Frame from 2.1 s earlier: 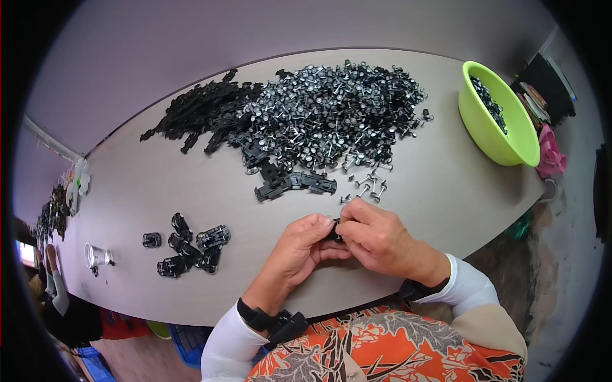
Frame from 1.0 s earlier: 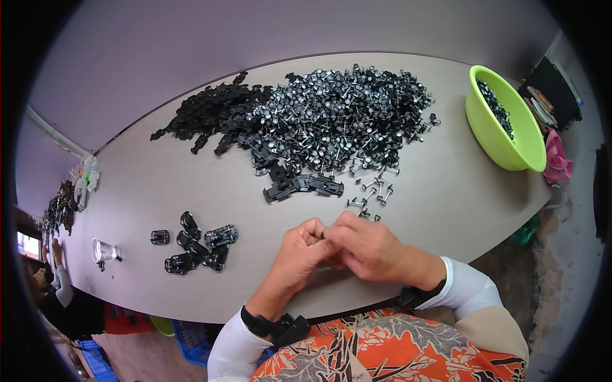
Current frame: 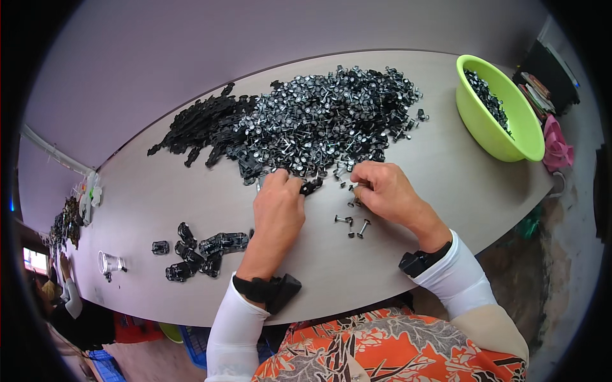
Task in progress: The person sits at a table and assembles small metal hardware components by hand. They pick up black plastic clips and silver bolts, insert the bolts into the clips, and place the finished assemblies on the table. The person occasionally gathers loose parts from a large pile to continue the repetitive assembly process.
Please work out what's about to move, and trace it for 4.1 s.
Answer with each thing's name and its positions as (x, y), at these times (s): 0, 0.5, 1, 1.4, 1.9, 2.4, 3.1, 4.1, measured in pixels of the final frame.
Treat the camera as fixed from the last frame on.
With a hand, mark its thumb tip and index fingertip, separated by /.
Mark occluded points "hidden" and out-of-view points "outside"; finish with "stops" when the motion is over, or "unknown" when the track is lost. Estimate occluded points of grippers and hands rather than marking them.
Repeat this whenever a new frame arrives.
black toy car chassis: (266, 219) (264, 240) (302, 251) (337, 226) (331, 224) (339, 229) (341, 241) (321, 230)
black toy car chassis: (310, 187) (325, 264) stops
left hand: (299, 197)/(300, 184) (257, 248)/(258, 242) (296, 260)/(296, 255) (328, 230)/(334, 215) (327, 224)/(326, 219) (335, 225)/(333, 224) (335, 229)/(340, 233) (315, 219)/(321, 218)
right hand: (359, 188)/(358, 182) (391, 199)/(394, 194) (392, 216)/(382, 203) (384, 212)/(375, 202) (384, 210)/(375, 193) (365, 236)/(355, 212) (351, 251)/(339, 231) (429, 150)/(418, 139)

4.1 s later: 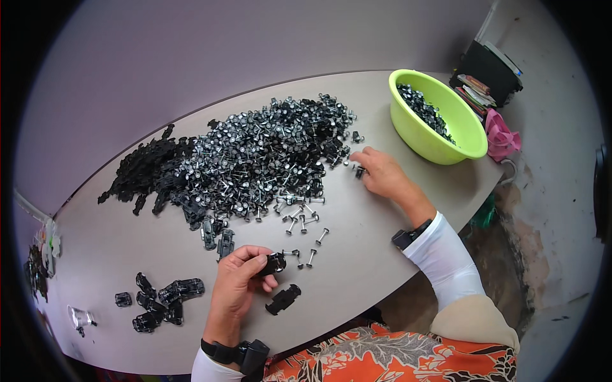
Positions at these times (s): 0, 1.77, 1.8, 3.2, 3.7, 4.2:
bunch of assembled black toy car chassis: (156, 306) (156, 306) (156, 306) (166, 364) hidden hidden
left hand: (263, 256)/(269, 254) (266, 256)/(269, 265) (267, 257)/(269, 265) (179, 361)/(154, 352) (135, 321)/(121, 302) outside/(155, 376)
right hand: (368, 170)/(355, 161) (287, 263)/(277, 262) (287, 264)/(275, 261) (296, 258)/(286, 256) (294, 246)/(290, 246) (307, 254)/(296, 246)

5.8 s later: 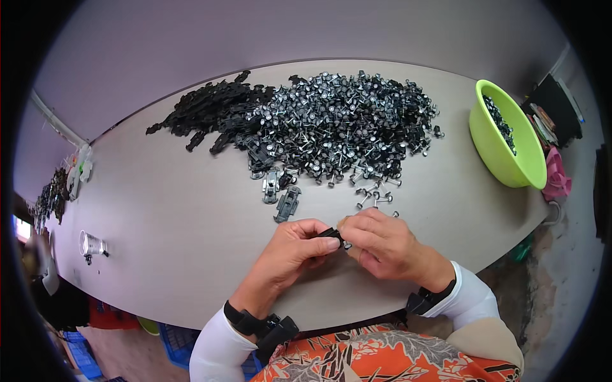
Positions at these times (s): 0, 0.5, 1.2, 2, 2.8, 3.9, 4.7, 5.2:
black toy car chassis: (329, 238) (334, 240) (337, 256) (342, 245) (350, 244) (339, 253) (332, 259) (335, 259)
small black motor with wheels: hidden hidden hidden (410, 186) (429, 198) stops
left hand: (336, 240)/(335, 237) (339, 242)/(335, 239) (342, 256)/(337, 256) (339, 242)/(344, 234) (336, 234)/(351, 234) (332, 238)/(333, 253) (326, 249)/(328, 259) (329, 252)/(330, 263)
right hand: (354, 245)/(339, 228) (354, 247)/(340, 230) (352, 267)/(343, 255) (416, 186)/(413, 172) (382, 235)/(382, 233) (350, 263)/(351, 259) (346, 274)/(352, 269) (343, 275)/(353, 275)

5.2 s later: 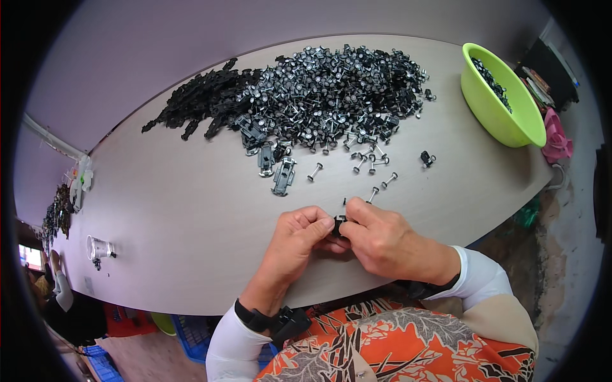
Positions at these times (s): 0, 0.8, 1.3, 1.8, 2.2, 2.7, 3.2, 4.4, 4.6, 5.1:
black toy car chassis: (338, 226) (289, 229) (245, 240) (245, 240) (249, 234) (227, 236) (213, 230) stops
black toy car chassis: (284, 177) (284, 177) (284, 177) (284, 177) (284, 177) (284, 177) (292, 177) (335, 207) (339, 214) (332, 226)
left hand: (331, 218)/(333, 230) (286, 229)/(272, 232) (203, 232)/(204, 235) (192, 249)/(186, 243) (243, 236)/(241, 226) (231, 224)/(223, 224) (285, 189)/(276, 183) (336, 212)/(332, 206) (337, 212)/(335, 209) (335, 212)/(338, 215)
right hand: (347, 241)/(358, 240) (393, 185)/(388, 175) (398, 184)/(392, 175) (398, 182)/(395, 173) (397, 182)/(394, 172) (391, 189)/(389, 174) (395, 186)/(391, 172) (386, 191)/(387, 178) (364, 220)/(352, 198) (349, 233)/(348, 217)

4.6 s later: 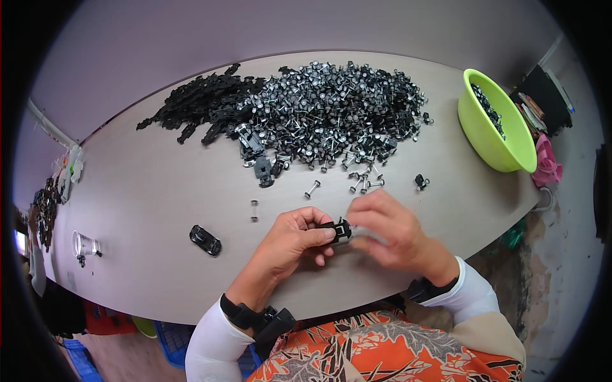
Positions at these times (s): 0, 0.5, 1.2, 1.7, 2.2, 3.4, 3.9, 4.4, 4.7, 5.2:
black toy car chassis: (335, 232) (327, 244) (180, 208) (301, 212) (328, 230) (327, 234) (233, 245) (171, 248) stops
black toy car chassis: (264, 171) (264, 171) (264, 171) (264, 171) (264, 171) (264, 171) (264, 171) (264, 171) (264, 171) (261, 208)
small black motor with wheels: (422, 181) (422, 181) (418, 184) (408, 189) (342, 228) (328, 227) hidden hidden hidden hidden
small black motor with wheels: hidden hidden hidden hidden hidden hidden hidden hidden (324, 207) (297, 226)
left hand: (332, 230)/(329, 226) (331, 230)/(333, 233) (177, 199)/(181, 196) (290, 200)/(294, 203) (320, 210)/(335, 219) (317, 214)/(332, 231) (296, 263)/(288, 262) (165, 244)/(154, 245) (262, 185)/(246, 179) (259, 205)/(254, 197)
right hand: (357, 239)/(349, 217) (343, 251)/(344, 236) (414, 188)/(417, 178) (409, 192)/(406, 185) (356, 226)/(351, 225) (341, 238)/(336, 235) (309, 273)/(282, 262) (280, 169)/(278, 169) (332, 201)/(328, 202) (353, 229)/(346, 223)

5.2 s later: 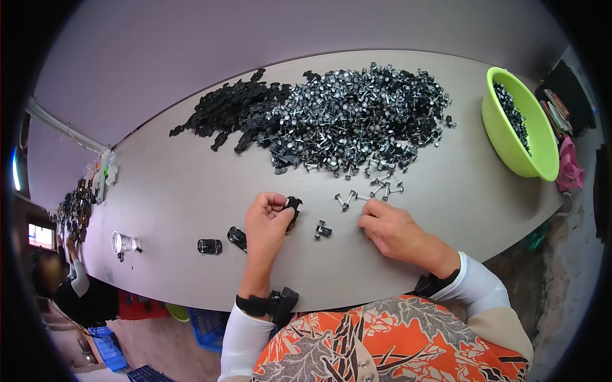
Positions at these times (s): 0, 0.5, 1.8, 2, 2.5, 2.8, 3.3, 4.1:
black toy car chassis: (290, 212) (302, 231) (313, 245) (317, 250) (303, 256) (292, 250) (297, 248) (317, 254)
small black motor with wheels: (322, 230) (322, 230) (322, 230) (322, 230) (322, 230) (323, 225) (332, 226) (322, 247)
left hand: (289, 207)/(284, 200) (304, 232)/(301, 219) (307, 234)/(312, 236) (313, 237)/(320, 240) (298, 246)/(307, 248) (288, 241)/(294, 236) (287, 239)/(300, 235) (309, 241)/(319, 250)
right hand: (373, 230)/(366, 226) (368, 207)/(362, 202) (345, 251)/(336, 237) (335, 259)/(324, 246) (330, 259)/(322, 244) (339, 233)/(333, 232) (329, 234)/(326, 231) (334, 256)/(334, 255)

